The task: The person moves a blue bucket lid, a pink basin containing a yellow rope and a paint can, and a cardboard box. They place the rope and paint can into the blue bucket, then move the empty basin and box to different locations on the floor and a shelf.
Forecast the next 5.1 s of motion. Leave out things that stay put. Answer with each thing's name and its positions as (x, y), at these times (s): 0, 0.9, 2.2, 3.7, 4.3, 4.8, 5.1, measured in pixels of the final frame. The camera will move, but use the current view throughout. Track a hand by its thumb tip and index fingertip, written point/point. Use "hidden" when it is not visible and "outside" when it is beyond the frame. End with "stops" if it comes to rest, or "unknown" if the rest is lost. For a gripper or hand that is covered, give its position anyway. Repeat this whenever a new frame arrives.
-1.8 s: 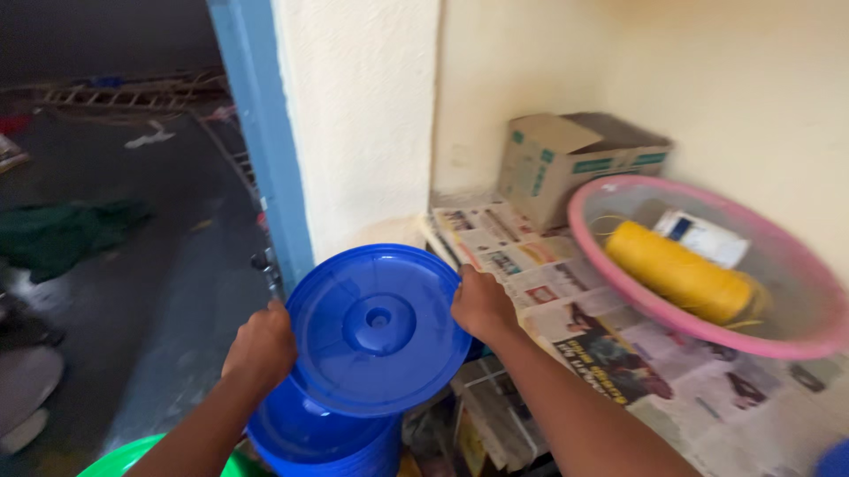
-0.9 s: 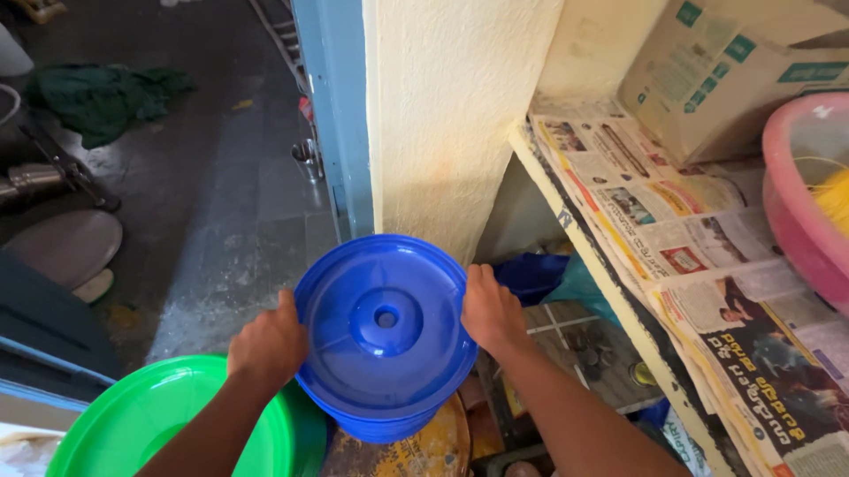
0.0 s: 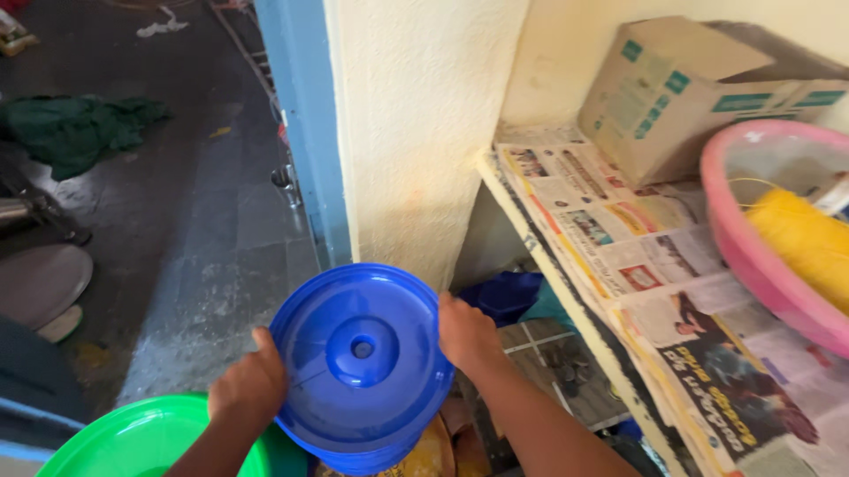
blue bucket lid: (362, 354) (442, 405) stops
blue bucket lid: hidden outside outside outside outside outside (706, 328)
left hand: (269, 360)/(256, 340) (621, 276)/(614, 242) outside outside outside (645, 274)/(622, 252) (476, 266)/(454, 242)
right hand: (449, 322)/(447, 310) outside outside outside outside outside (783, 268)/(789, 266)

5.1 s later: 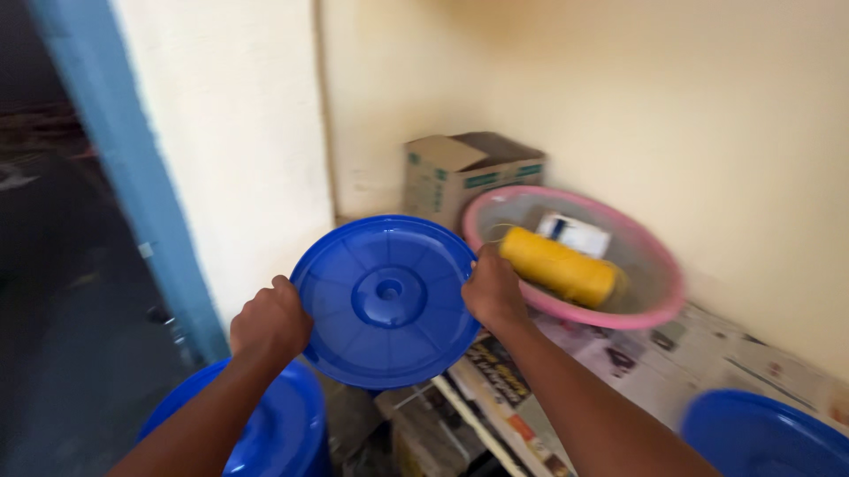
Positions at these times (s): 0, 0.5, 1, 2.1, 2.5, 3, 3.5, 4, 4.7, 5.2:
blue bucket lid: (389, 299) (268, 364) (233, 413) (237, 426) (233, 425) stops
left hand: (296, 313)/(281, 302) (172, 400)/(160, 391) (135, 466)/(128, 461) (152, 475)/outside (197, 446)/(210, 404) (222, 476)/(221, 398) outside/(219, 398) outside/(218, 399) outside/(209, 396) (327, 359)/(310, 314)
right hand: (474, 267)/(480, 266) (360, 314)/(367, 312) (321, 364)/(328, 362) (316, 384)/(318, 375) (286, 402)/(281, 368) (273, 418)/(270, 383) (238, 449)/(271, 385) (270, 414)/(270, 396) (295, 409)/(290, 361) (378, 360)/(377, 313)

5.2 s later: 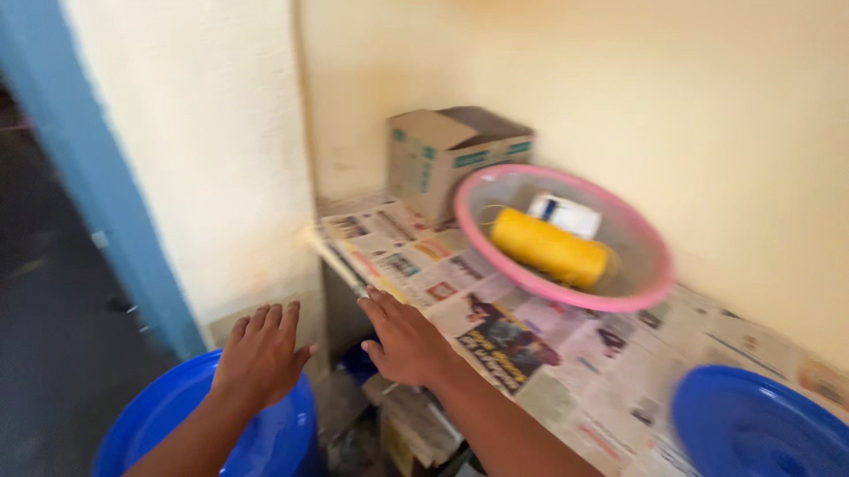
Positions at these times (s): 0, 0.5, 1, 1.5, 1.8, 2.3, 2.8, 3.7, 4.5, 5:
blue bucket lid: (767, 431) (767, 431) (767, 431) (787, 469) (786, 462) (789, 462) (788, 461) (777, 456) (776, 409) (610, 296)
left hand: (312, 349)/(291, 301) (468, 313)/(462, 270) (652, 391)/(653, 356) (693, 419)/(677, 374) (689, 415)/(679, 369) (686, 413)/(676, 368) (684, 414)/(672, 371) (674, 411)/(665, 372) (661, 383)/(656, 342) (504, 310)/(491, 262)
right hand: (368, 348)/(365, 299) (558, 342)/(566, 298) (750, 440)/(805, 419) outside/(783, 435) outside/(789, 427) outside/(788, 431) outside/(773, 431) outside outside (701, 311)/(718, 291)

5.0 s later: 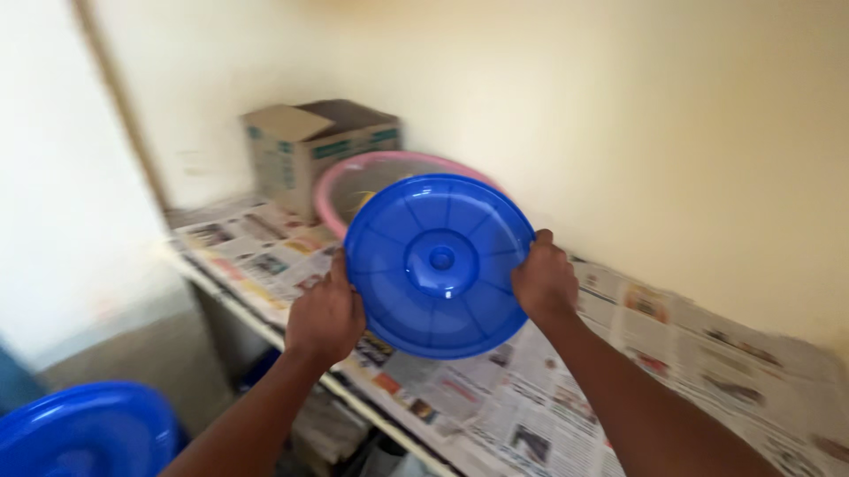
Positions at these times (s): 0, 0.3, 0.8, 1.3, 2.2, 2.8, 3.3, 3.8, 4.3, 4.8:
blue bucket lid: (442, 264) (294, 285) (90, 397) outside outside outside outside outside outside outside
left hand: (353, 295)/(336, 251) (190, 335)/(161, 290) outside outside outside outside outside outside outside outside
right hand: (526, 263)/(539, 244) (385, 254)/(393, 244) (206, 337)/(215, 317) (154, 410)/(163, 393) (154, 417)/(167, 406) (131, 414)/(161, 410) (132, 422)/(157, 412) (133, 422)/(157, 412) (140, 403)/(157, 392) (156, 423)/(169, 411)

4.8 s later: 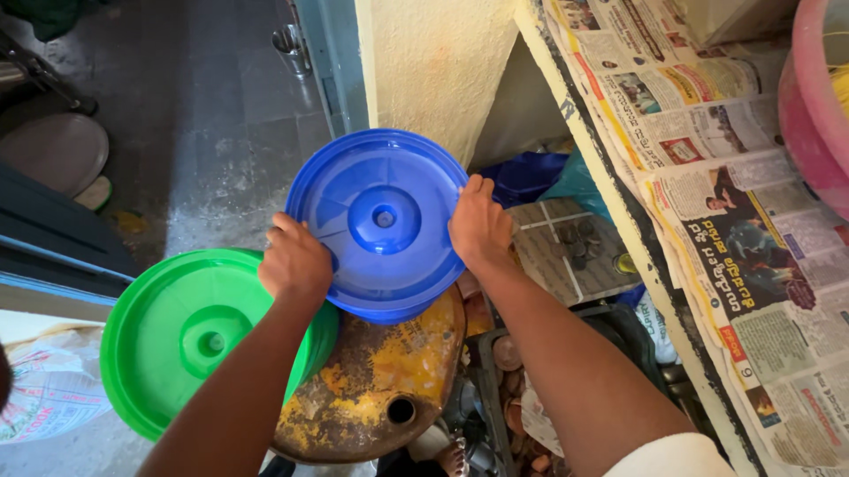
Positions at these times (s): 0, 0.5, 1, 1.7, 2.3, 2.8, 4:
blue bucket lid: (383, 220) (386, 211) (392, 211) (416, 189) (561, 130) (705, 139) (451, 188)
left hand: (307, 222)/(286, 228) (291, 224)/(284, 220) (301, 223)/(286, 218) (310, 186)/(297, 184) (416, 113)/(393, 92) (546, 101)/(527, 79) (341, 159)/(323, 152)
right hand: (461, 195)/(473, 191) (473, 195)/(476, 186) (481, 187)/(482, 184) (515, 187)/(529, 169) (706, 149)/(733, 121) outside (575, 177)/(581, 175)

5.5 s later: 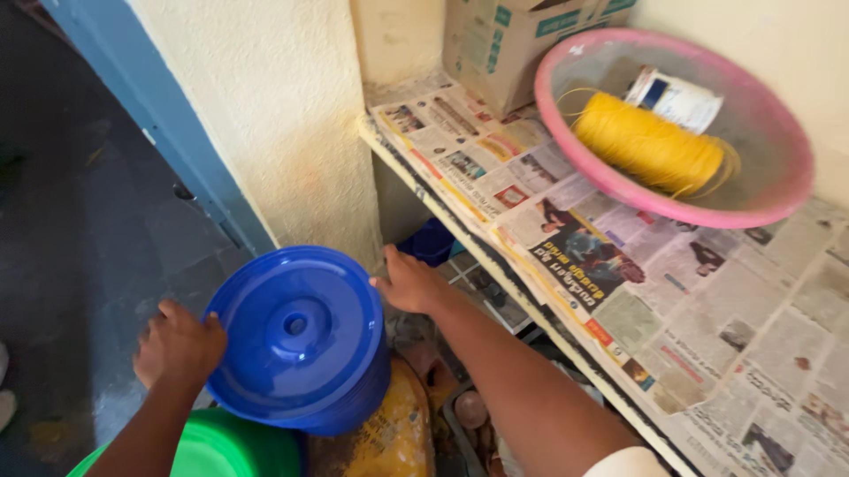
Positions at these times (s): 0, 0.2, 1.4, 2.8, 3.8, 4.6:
pink basin with yellow rope and paint can: (673, 129) (673, 129) (673, 129) (674, 132) (653, 136) (653, 136)
left hand: (213, 314)/(172, 314) (266, 262)/(220, 253) (592, 176)/(558, 134) (585, 145)/(547, 114) (556, 178)/(534, 169) (557, 180)/(534, 171)
right hand: (371, 276)/(386, 254) (407, 227)/(413, 208) (740, 202)/(765, 192) (756, 200)/(823, 193) (736, 215)/(807, 217) (751, 204)/(799, 205)

